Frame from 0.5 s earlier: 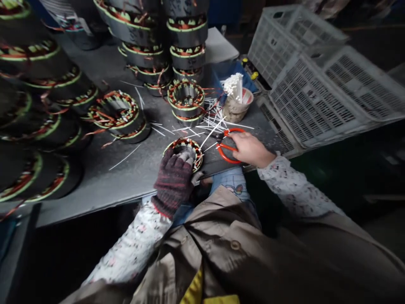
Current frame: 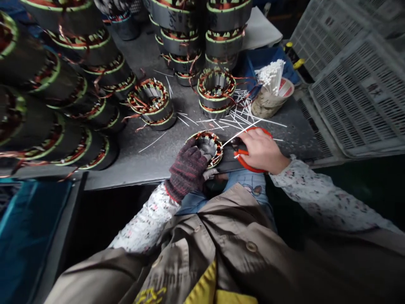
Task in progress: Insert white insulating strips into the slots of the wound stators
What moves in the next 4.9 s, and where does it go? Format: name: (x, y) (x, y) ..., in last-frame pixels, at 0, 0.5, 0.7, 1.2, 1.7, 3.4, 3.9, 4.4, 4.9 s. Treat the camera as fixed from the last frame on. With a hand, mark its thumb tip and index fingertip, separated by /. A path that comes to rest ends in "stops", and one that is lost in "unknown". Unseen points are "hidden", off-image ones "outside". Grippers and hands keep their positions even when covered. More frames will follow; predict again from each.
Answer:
red-handled scissors: (247, 149) (248, 160) (247, 162) (242, 165) (248, 149) (255, 137) stops
copper-wound stator: (204, 150) (205, 150) (205, 151) (204, 152) (197, 148) (137, 82) stops
copper-wound stator: (216, 87) (216, 87) (216, 87) (216, 87) (216, 87) (201, 148) stops
white insulating strip: hidden hidden hidden hidden hidden hidden (268, 105) (226, 171) (214, 160)
left hand: (218, 171)/(210, 158) (217, 171)/(210, 160) (216, 170)/(209, 161) (214, 171)/(206, 161) (211, 158)/(201, 156) (213, 163)/(210, 154) unknown
right hand: (238, 150)/(235, 135) (243, 159)/(237, 146) (243, 161)/(237, 151) (241, 163)/(233, 155) (244, 153)/(243, 138) (271, 102)/(275, 100) (241, 150)/(240, 148) (240, 182)/(235, 189) (218, 160)/(214, 166)

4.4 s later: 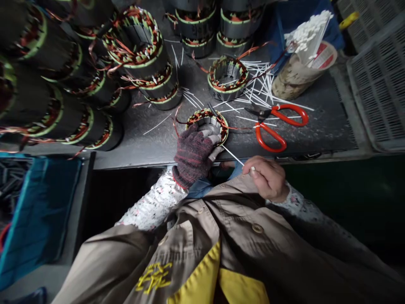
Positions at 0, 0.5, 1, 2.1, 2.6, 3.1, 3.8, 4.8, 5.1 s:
copper-wound stator: (208, 130) (206, 129) (206, 129) (222, 132) (223, 132) (216, 130) (213, 127) (212, 127) (215, 130)
white insulating strip: (235, 158) (221, 146) (221, 147) hidden (281, 123) (247, 101) stops
white insulating strip: hidden hidden hidden hidden hidden (330, 61) (230, 141) (237, 144) (245, 146)
left hand: (222, 148)/(219, 139) (216, 142)/(221, 126) (218, 146)/(222, 141) (220, 152)/(230, 136) (218, 146)/(220, 149) (224, 151)/(219, 145) (224, 141)/(220, 114) (224, 141)/(224, 136) (227, 146)/(222, 145)
right hand: (250, 171)/(244, 178) (227, 146)/(223, 152) (221, 145)/(227, 152) (220, 147)/(226, 141) (245, 138)/(243, 139) (323, 68)/(312, 63) (232, 144)/(232, 151) (245, 154)/(242, 165) (264, 142)/(261, 160)

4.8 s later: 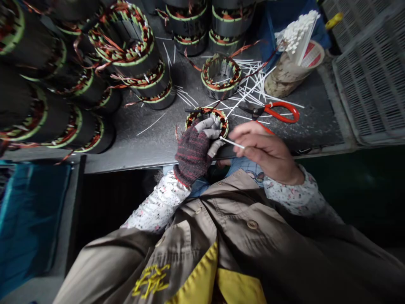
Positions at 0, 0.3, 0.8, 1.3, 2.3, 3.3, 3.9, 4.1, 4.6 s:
copper-wound stator: (207, 127) (210, 129) (218, 128) (220, 128) (207, 126) stops
white insulating strip: (232, 143) (240, 144) (225, 138) (222, 118) (215, 69) stops
white insulating strip: hidden hidden hidden hidden (235, 154) (238, 151) (222, 142) (227, 140) (224, 143)
left hand: (220, 140)/(219, 135) (223, 145)/(217, 144) (215, 147)/(219, 135) (216, 146)/(219, 145) (222, 144)/(215, 138) (221, 144)/(220, 120) (217, 140)/(213, 113) (220, 140)/(223, 133) (220, 143)/(224, 136)
right hand: (241, 152)/(238, 163) (259, 139)/(256, 157) (234, 146)/(226, 142) (288, 93)/(281, 98) (250, 169)/(244, 173) (253, 160)/(247, 170) (226, 142)/(225, 150) (231, 140)/(226, 146) (222, 141)/(228, 147)

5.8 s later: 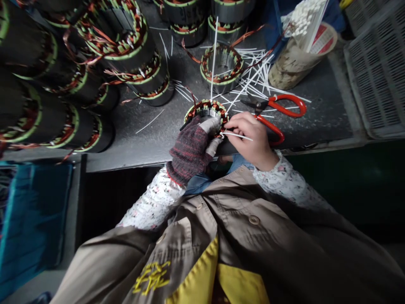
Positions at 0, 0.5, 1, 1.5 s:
red-handled scissors: (270, 111) (270, 111) (270, 111) (269, 120)
white insulating strip: (235, 135) (227, 137) (223, 134) (233, 140)
left hand: (220, 138)/(220, 123) (219, 142)/(213, 139) (221, 146)/(214, 143) (220, 148)/(215, 137)
right hand: (227, 131)/(224, 132) (238, 138)/(237, 158) (227, 109)/(219, 118) (269, 120)/(264, 101)

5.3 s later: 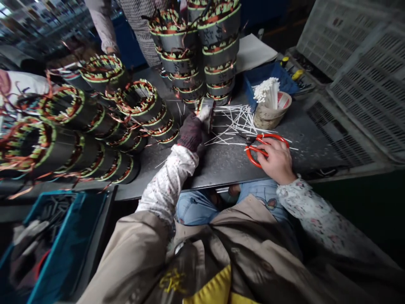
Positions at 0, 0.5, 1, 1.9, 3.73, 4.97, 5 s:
copper-wound stator: (204, 114) (152, 134) (171, 147) (198, 166) (203, 162) stops
white insulating strip: hidden hidden hidden hidden hidden (268, 109) (253, 114)
left hand: (212, 109)/(212, 109) (161, 158)/(156, 142) unknown
right hand: (259, 152)/(255, 150) (168, 181)/(162, 171) (231, 126)/(229, 122) (233, 121)/(233, 125) (115, 88)/(118, 88) (271, 114)/(268, 111) (264, 127)/(261, 126)

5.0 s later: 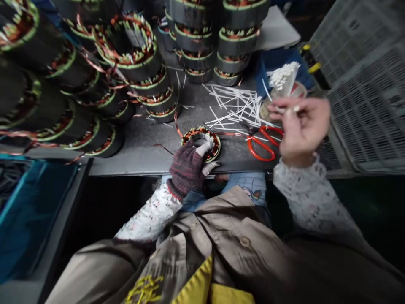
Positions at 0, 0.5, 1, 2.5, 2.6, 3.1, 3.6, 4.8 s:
copper-wound stator: (201, 146) (200, 145) hidden hidden (211, 149) (213, 149) (205, 147) (205, 144)
white insulating strip: (272, 98) (225, 171) (217, 159) (224, 145) (226, 143) (235, 137) (226, 123) hidden
white insulating strip: hidden hidden hidden hidden hidden hidden (295, 88) (219, 158)
left hand: (215, 162)/(212, 147) (215, 161)/(207, 140) unknown
right hand: (280, 116)/(277, 115) (239, 183)/(234, 187) (219, 160)/(219, 164) (234, 134)/(223, 147) (219, 155)/(218, 154) (240, 142)/(241, 145) (284, 95)/(284, 97) (222, 157)/(222, 165)

